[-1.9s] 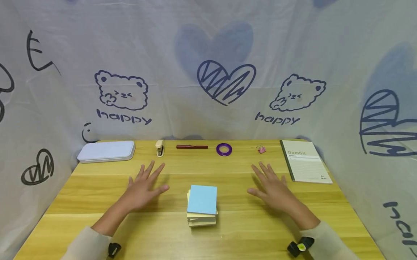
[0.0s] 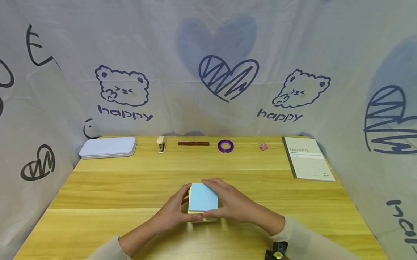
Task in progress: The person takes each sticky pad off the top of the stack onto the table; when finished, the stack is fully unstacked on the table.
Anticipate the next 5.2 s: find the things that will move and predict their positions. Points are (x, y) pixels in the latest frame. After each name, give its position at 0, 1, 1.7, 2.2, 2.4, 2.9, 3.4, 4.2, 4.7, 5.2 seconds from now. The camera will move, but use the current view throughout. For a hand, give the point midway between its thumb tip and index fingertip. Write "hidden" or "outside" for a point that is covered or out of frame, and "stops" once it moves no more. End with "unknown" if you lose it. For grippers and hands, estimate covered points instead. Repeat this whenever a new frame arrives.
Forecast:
blue sticky pad: (204, 197) (221, 163) stops
yellow sticky pad: hidden (202, 200) (202, 200) (202, 200) (202, 200) (202, 200) (202, 200) (203, 200) (205, 198) (211, 195)
right hand: (201, 193) (218, 161) (215, 162) (215, 162) (215, 160) (215, 163) (211, 177) (205, 196) (207, 193) (213, 189)

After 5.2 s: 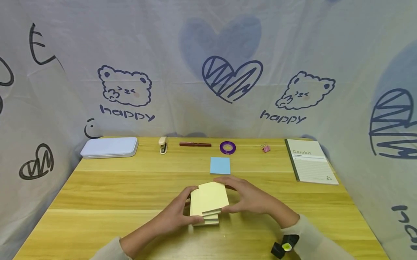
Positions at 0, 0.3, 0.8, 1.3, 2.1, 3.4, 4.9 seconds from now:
yellow sticky pad: (213, 197) (228, 183) (244, 167) stops
yellow sticky pad: (197, 204) (197, 204) (197, 204) (197, 204) (197, 204) (206, 201) (239, 173)
right hand: (215, 191) (230, 179) (244, 164) (244, 164) (244, 164) (211, 194) (243, 170)

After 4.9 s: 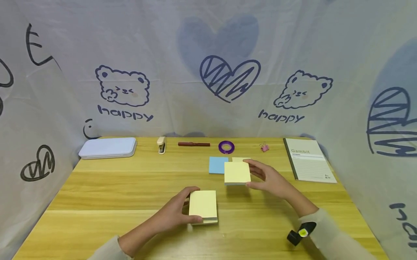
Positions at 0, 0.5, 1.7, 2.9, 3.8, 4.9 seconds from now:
yellow sticky pad: (237, 173) (268, 161) (265, 165) stops
yellow sticky pad: (203, 204) (203, 204) (203, 204) (203, 204) (203, 204) (225, 179)
right hand: (241, 169) (270, 159) (266, 162) (232, 185) (204, 200) (224, 176)

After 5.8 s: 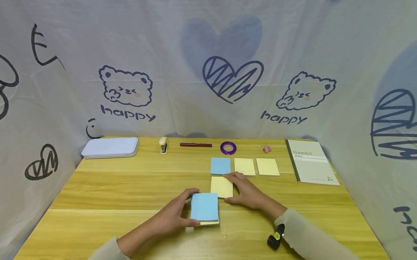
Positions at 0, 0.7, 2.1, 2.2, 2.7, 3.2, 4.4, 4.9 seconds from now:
blue sticky pad: (205, 207) (205, 207) (210, 205) (214, 204) (246, 189) (250, 189) stops
right hand: (221, 183) (223, 181) (210, 201) (215, 199) (244, 185) (247, 186) (220, 197) (209, 206)

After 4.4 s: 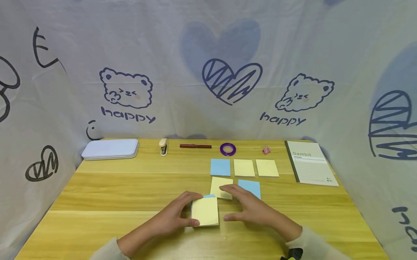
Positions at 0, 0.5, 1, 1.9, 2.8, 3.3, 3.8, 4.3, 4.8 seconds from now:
yellow sticky pad: (205, 212) (205, 212) (210, 209) (236, 205) (276, 190) stops
blue sticky pad: (208, 196) (208, 196) (208, 196) (208, 196) (208, 196) (208, 196) (208, 196) (208, 196) (205, 209)
right hand: (220, 198) (209, 207) (212, 204) (237, 199) (275, 187) (272, 189) (252, 191) (213, 202) (207, 204)

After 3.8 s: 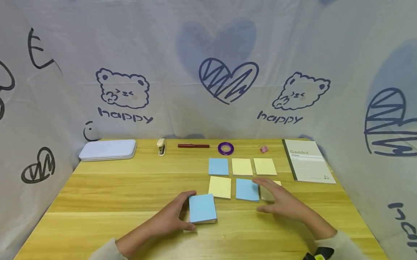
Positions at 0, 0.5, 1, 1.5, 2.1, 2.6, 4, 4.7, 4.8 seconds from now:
blue sticky pad: (203, 208) (203, 208) (201, 207) (227, 212) (229, 222) stops
pink sticky pad: hidden hidden hidden (202, 209) (202, 209) (202, 209) (222, 212) (260, 222) (260, 222)
right hand: (250, 190) (211, 201) (205, 203) (229, 208) (231, 216) (216, 206) (225, 207) (259, 216) (259, 217)

